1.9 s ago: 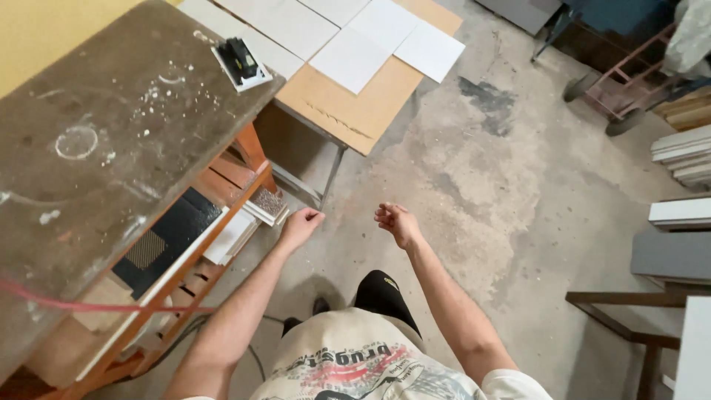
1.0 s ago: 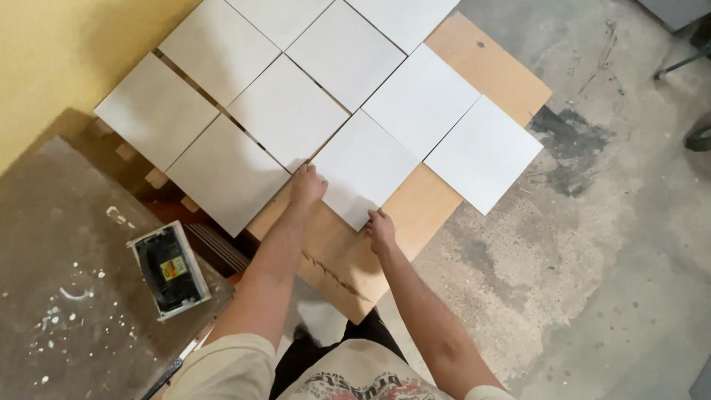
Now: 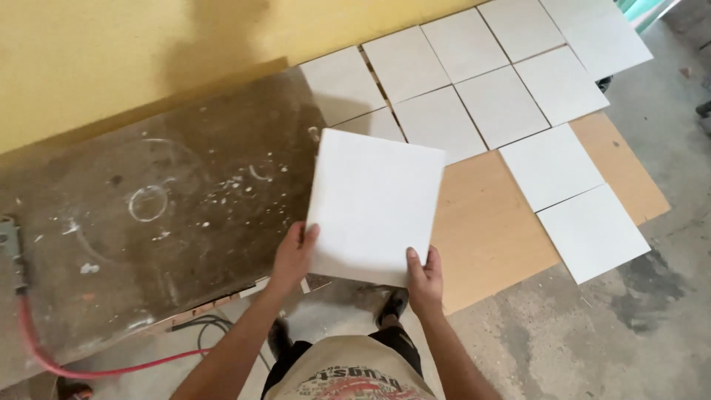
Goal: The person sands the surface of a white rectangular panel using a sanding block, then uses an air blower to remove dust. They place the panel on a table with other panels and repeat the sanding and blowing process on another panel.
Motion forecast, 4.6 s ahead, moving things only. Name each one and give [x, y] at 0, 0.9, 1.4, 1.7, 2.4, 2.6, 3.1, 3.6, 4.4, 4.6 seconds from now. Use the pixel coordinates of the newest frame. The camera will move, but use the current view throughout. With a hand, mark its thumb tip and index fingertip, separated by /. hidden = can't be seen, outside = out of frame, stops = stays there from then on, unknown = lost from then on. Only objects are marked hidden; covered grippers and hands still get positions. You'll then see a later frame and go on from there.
white rectangular panel: [373, 207] [229, 234] [239, 226] stops
black sanding block: [332, 187] [332, 187] [334, 183] [277, 253] [253, 260] [287, 192] [260, 189] [237, 231] [230, 254] [274, 249]
left hand: [320, 226]/[313, 229] [214, 258]/[215, 215] [216, 250]/[221, 215] [202, 258]/[203, 205] [200, 261]/[198, 202] stops
right hand: [417, 251]/[420, 246] [277, 264]/[289, 265] [331, 183]/[346, 177] [271, 256]/[285, 253] [245, 258]/[262, 241] [281, 186]/[296, 174] [250, 183]/[265, 169] [227, 228]/[242, 212] [224, 256]/[235, 238] [269, 248]/[280, 234]

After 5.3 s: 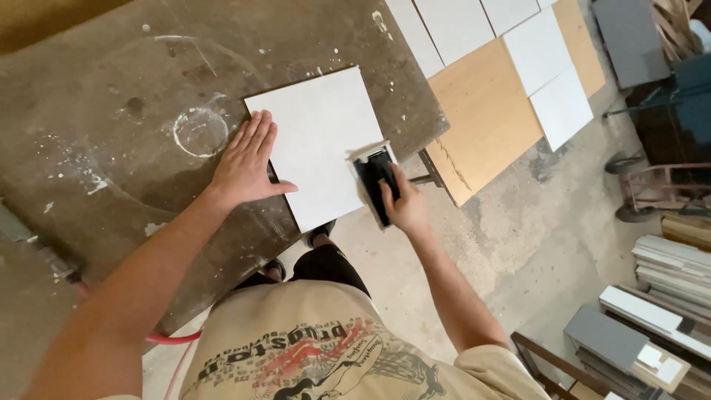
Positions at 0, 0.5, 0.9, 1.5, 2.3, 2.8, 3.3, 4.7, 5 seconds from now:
black sanding block: [379, 183] [368, 120] [384, 169] [357, 193] [366, 115] [318, 87] [293, 104] [331, 188] [317, 152]
right hand: [379, 186]/[385, 165] [371, 120]/[378, 100] [385, 166]/[392, 145] [359, 196]/[366, 173] [368, 110]/[379, 93] [317, 78]/[329, 59] [294, 96]/[303, 73] [335, 187]/[343, 164] [316, 148]/[327, 129]

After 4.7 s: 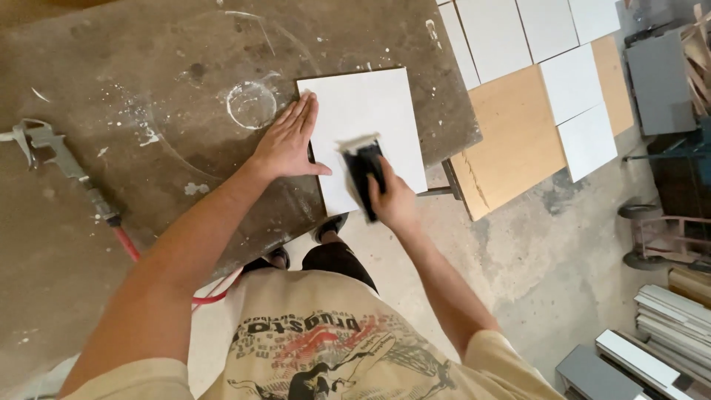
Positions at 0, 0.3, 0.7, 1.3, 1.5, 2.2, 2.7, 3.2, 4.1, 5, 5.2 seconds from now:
white rectangular panel: [364, 139] [364, 139] [364, 139] [361, 144] [375, 160] [360, 144] stops
black sanding block: [366, 178] [357, 142] [444, 111] [448, 95] [448, 95] [448, 95] [446, 94] [405, 148] [407, 118] [387, 129] [394, 143]
left hand: [331, 178]/[317, 103] [331, 177]/[318, 102] [332, 183]/[319, 106] [363, 103]/[351, 79] [362, 120]/[330, 99] [342, 200]/[356, 212] [328, 183]/[329, 124] [325, 178]/[324, 112] stops
right hand: [368, 178]/[379, 158] [356, 139]/[369, 122] [448, 105]/[463, 88] [391, 213]/[392, 198] [419, 198]/[427, 187] [339, 95]/[344, 72] [451, 86]/[464, 77] [407, 144]/[421, 131] [411, 113]/[422, 101] [392, 127]/[404, 112] [396, 142]/[409, 127]

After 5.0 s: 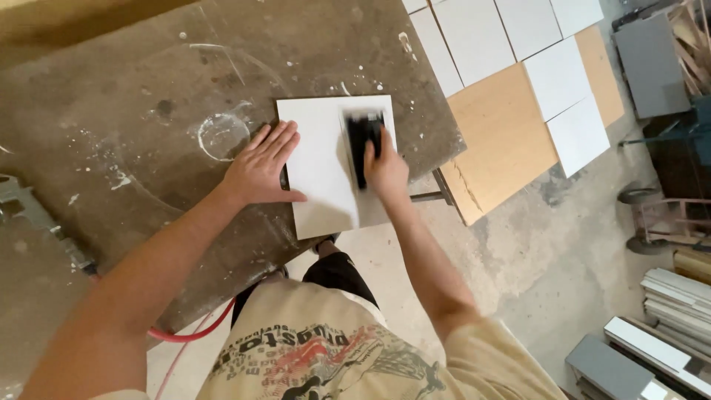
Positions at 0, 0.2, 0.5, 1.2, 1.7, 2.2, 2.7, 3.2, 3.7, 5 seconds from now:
black sanding block: [366, 149] [373, 163] [378, 124] [394, 203] [375, 205] [386, 143] [384, 133] [377, 128] [358, 114] [444, 145]
right hand: [370, 146]/[381, 130] [376, 160]/[387, 144] [382, 116]/[394, 104] [396, 206]/[405, 187] [376, 207]/[387, 189] [391, 139]/[402, 127] [388, 128]/[400, 116] [382, 124]/[389, 106] [361, 109]/[370, 92] [449, 141]/[462, 129]

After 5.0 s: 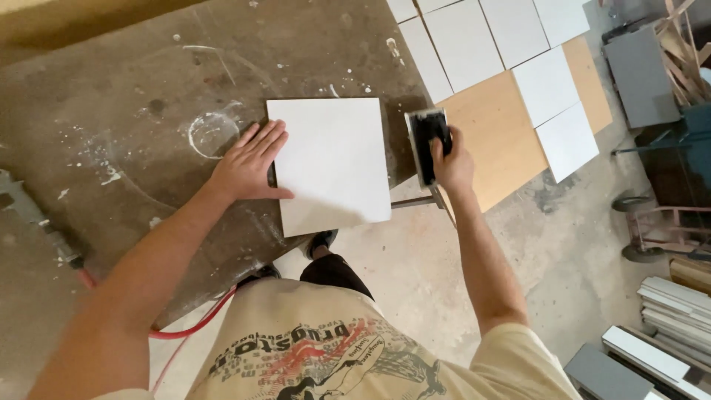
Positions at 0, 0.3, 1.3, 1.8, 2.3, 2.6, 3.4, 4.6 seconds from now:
black sanding block: [430, 146] [420, 113] [424, 116] stops
air blow gun with red hose: [24, 203] [24, 203] [283, 267] [347, 270] [359, 243] [360, 230] [400, 208] [414, 216]
left hand: [293, 201]/[287, 135] [281, 193]/[262, 130] [299, 275]/[285, 266] [319, 227]/[327, 202] [321, 182]/[308, 137] [332, 189]/[321, 139] [360, 158]/[350, 108] [382, 190]/[375, 144]
right hand: [435, 141]/[447, 130] [421, 104]/[432, 95] [282, 255]/[274, 231] [338, 256]/[350, 255] [350, 234]/[359, 234] [353, 222]/[362, 222] [382, 204]/[393, 204] [394, 210]/[400, 214]

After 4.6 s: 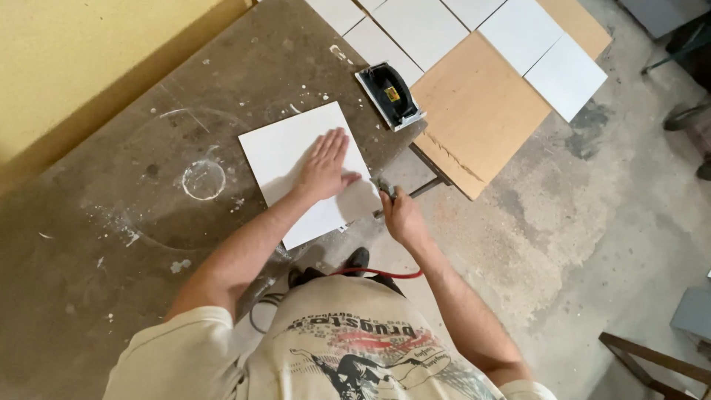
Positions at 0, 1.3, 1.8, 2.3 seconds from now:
air blow gun with red hose: [386, 190] [334, 229] [385, 168] [415, 191]
left hand: [364, 179]/[347, 139] [296, 217]/[283, 184] [335, 128]/[316, 97] [393, 213]/[381, 170]
right hand: [379, 194]/[390, 196] [327, 238]/[341, 230] [375, 168]/[379, 189] [409, 193]/[415, 217]

